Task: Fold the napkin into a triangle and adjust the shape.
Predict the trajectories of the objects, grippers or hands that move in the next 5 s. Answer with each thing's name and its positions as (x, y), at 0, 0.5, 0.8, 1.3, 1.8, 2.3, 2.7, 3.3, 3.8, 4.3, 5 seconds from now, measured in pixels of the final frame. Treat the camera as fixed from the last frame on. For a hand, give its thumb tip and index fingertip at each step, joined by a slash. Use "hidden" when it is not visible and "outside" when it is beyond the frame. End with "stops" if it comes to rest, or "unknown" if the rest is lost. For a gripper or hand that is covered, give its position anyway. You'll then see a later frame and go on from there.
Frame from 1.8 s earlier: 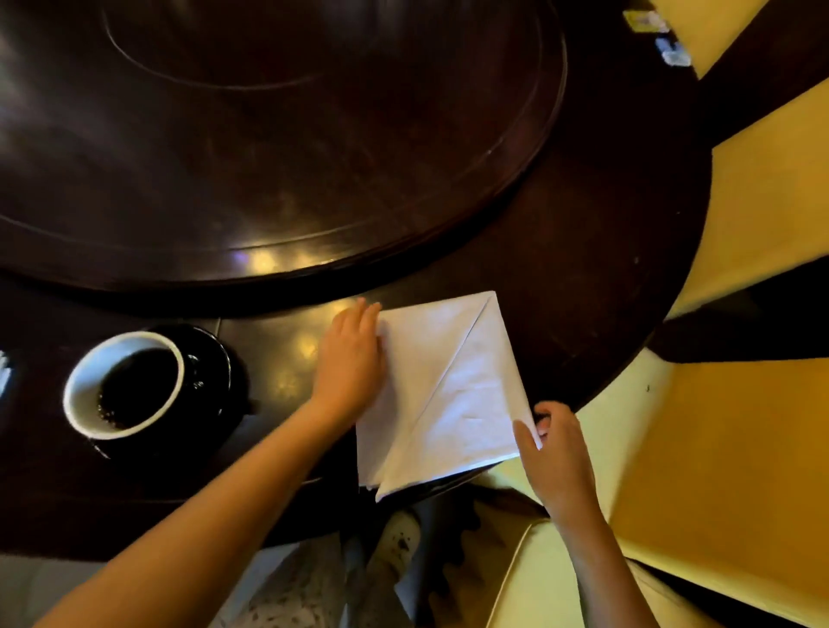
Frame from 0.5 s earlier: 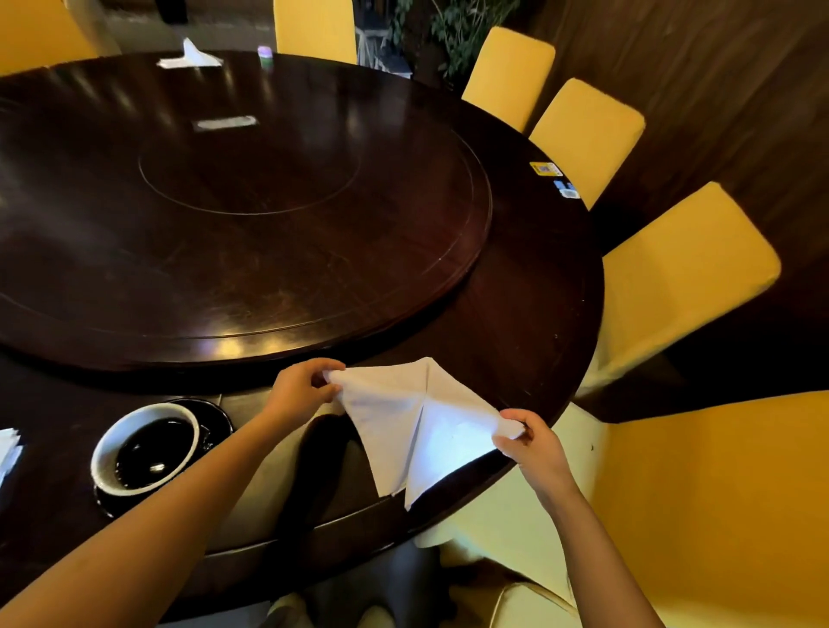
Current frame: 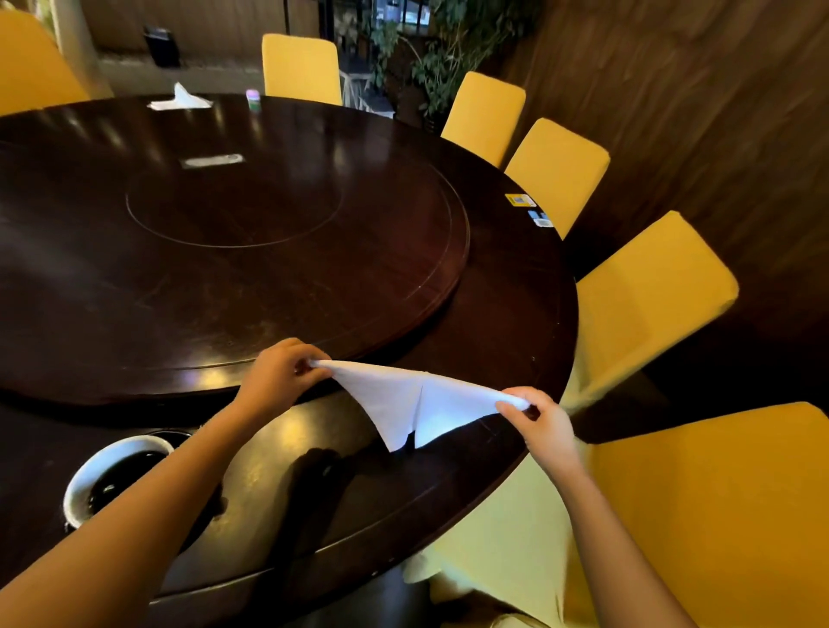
white cloth napkin: (414, 401) (408, 454) (397, 460) (398, 454) (397, 457) (396, 456) (392, 453) (396, 454) (396, 455) (403, 465) (390, 461)
left hand: (327, 369)/(329, 362) (336, 392)/(335, 397) (330, 413)/(326, 408) (384, 508)/(385, 485) (386, 518)/(387, 507) (395, 528)/(393, 517) (392, 518)/(389, 520) (392, 515)/(388, 516) (391, 522)/(386, 521) (382, 532)/(380, 528) (386, 541)/(382, 523)
right hand: (500, 402)/(500, 395) (483, 427)/(486, 431) (470, 434)/(477, 435) (394, 529)/(395, 500) (389, 512)/(390, 505) (438, 455)/(426, 438) (395, 466)/(405, 444) (426, 441)/(428, 409) (476, 461)/(473, 437) (479, 467)/(477, 465) (445, 439)/(434, 434)

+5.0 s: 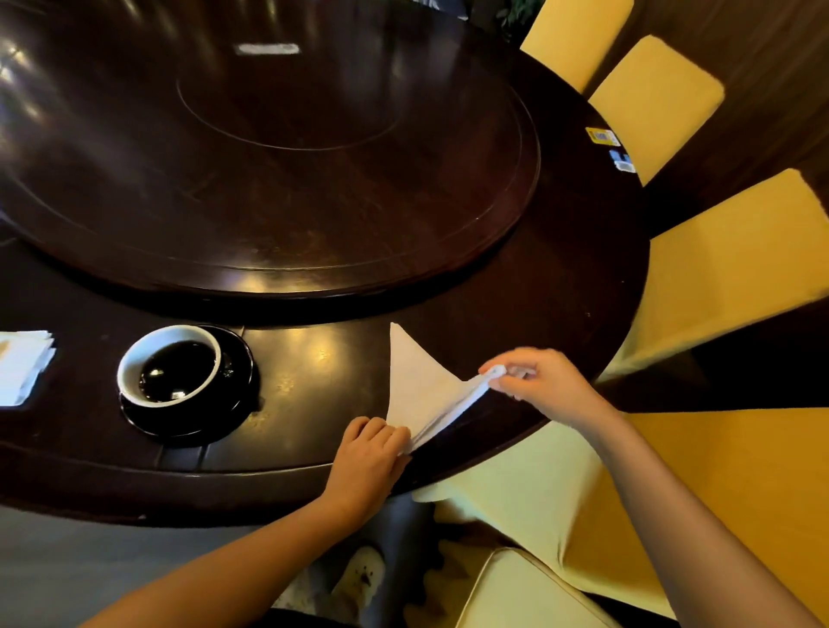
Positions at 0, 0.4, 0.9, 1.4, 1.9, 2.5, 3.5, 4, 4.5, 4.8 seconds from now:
white cloth napkin: (427, 391) (420, 380) (409, 387) (427, 406) (436, 389) (432, 407) (436, 403) (427, 389) (388, 396) (392, 384)
left hand: (412, 465)/(411, 448) (398, 420)/(394, 417) (396, 423)/(391, 428) (378, 416)/(381, 409) (381, 435)/(379, 442) (380, 437)/(379, 445) (408, 463)/(418, 424) (400, 429)/(402, 419) (380, 418)/(382, 413) (375, 403)/(372, 413)
right hand: (491, 379)/(481, 372) (408, 318)/(409, 315) (395, 323)/(395, 324) (442, 337)/(444, 345) (377, 417)/(370, 393) (437, 334)/(447, 301) (450, 379)/(468, 392) (444, 373)/(451, 372) (378, 326)/(392, 362) (398, 303)/(414, 342)

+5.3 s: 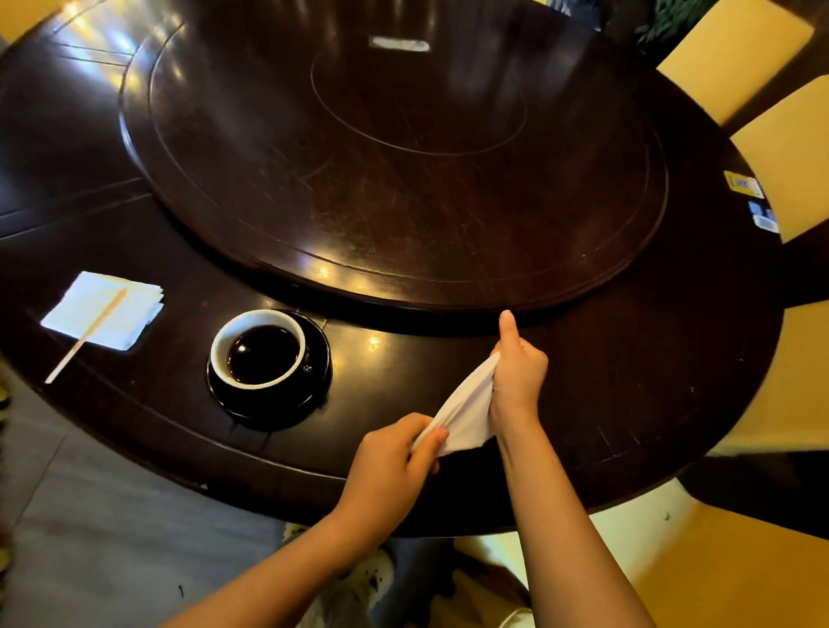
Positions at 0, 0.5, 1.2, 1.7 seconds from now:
white cloth napkin: (466, 410) (399, 411) (374, 374) (375, 384)
left hand: (446, 425)/(448, 441) (396, 449)/(391, 446) (361, 442)/(355, 409) (356, 462)/(347, 445)
right hand: (500, 314)/(498, 361) (401, 306)/(420, 358) (376, 352)/(379, 350) (435, 378)/(403, 360)

